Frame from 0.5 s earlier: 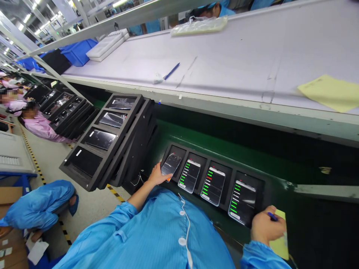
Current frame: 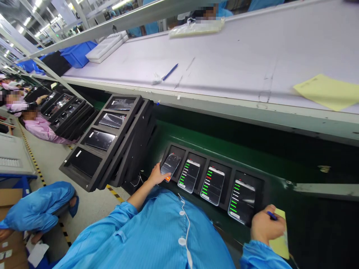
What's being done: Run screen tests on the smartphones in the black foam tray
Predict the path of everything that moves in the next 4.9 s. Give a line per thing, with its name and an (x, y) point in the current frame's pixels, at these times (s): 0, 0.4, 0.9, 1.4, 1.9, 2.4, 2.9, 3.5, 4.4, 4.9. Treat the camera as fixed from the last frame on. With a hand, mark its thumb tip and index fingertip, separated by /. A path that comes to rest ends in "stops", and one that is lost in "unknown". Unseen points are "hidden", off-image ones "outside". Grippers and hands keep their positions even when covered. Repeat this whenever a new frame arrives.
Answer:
left hand: (170, 175)/(162, 164) (170, 175)/(162, 164) (169, 174)/(162, 165) (170, 177)/(162, 163) (169, 176)/(162, 164) (169, 178)/(162, 164) (166, 171)/(162, 163) (161, 167)/(163, 163) (159, 171)/(160, 179) (160, 174)/(157, 180)

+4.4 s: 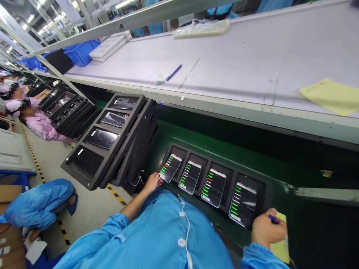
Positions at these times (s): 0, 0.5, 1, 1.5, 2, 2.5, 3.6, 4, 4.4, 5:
blue pen: (274, 220) (273, 218) (273, 219) (230, 190) (200, 170) (201, 170) (200, 172) (254, 183) (276, 200) (274, 205)
white earphone cable: (187, 220) (187, 220) (188, 218) (188, 217) (189, 213) (190, 213) (186, 208) stops
right hand: (268, 209)/(266, 215) (268, 210)/(266, 214) (268, 209)/(267, 215) (225, 179)/(228, 181) (194, 167)/(195, 167) (193, 167)/(196, 167) (189, 172)/(199, 172) (246, 173)/(251, 179) (262, 189)/(276, 198) (266, 195)/(276, 205)

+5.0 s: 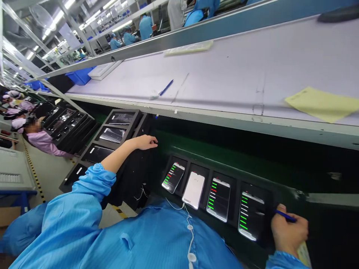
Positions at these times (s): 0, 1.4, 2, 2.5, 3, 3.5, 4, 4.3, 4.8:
blue pen: (286, 217) (202, 210) (207, 210) (204, 211) stops
left hand: (156, 147)/(156, 144) (161, 145)/(162, 140) stops
right hand: (276, 206)/(288, 217) (197, 202)/(194, 194) (201, 203)/(202, 201) (199, 204)/(197, 198) (199, 202)/(197, 196) (199, 202)/(197, 199) (197, 202)/(195, 193) (196, 203)/(194, 197) (197, 202)/(198, 204)

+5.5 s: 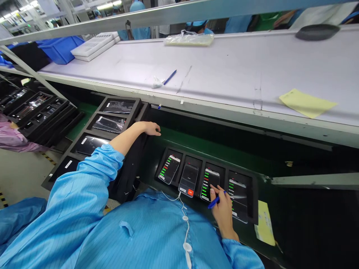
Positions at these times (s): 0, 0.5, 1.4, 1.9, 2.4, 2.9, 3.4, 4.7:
blue pen: (216, 200) (202, 206) (201, 201) (201, 209) (189, 204) (176, 189) (178, 193) hidden
white earphone cable: (183, 211) (183, 211) (183, 211) (183, 211) (183, 211) (181, 207) (180, 204) hidden
left hand: (160, 135)/(159, 132) (160, 136)/(160, 132) (161, 136)/(161, 132) (161, 136)/(161, 132) (161, 137)/(161, 133) (161, 137)/(162, 134) (162, 138)/(162, 135) (191, 183)/(187, 183)
right hand: (210, 192)/(208, 192) (194, 195)/(190, 194) (190, 191)/(192, 193) (191, 198)/(191, 200) (182, 194)/(175, 193) (177, 192)/(175, 195) (179, 195)/(181, 198) unknown

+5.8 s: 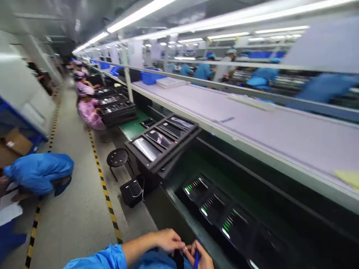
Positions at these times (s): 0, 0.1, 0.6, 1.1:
blue pen: hidden (203, 266) (253, 231) (249, 228)
left hand: (188, 248)/(179, 254) (193, 251)/(183, 258) (227, 248)/(218, 253) (232, 242)/(223, 247)

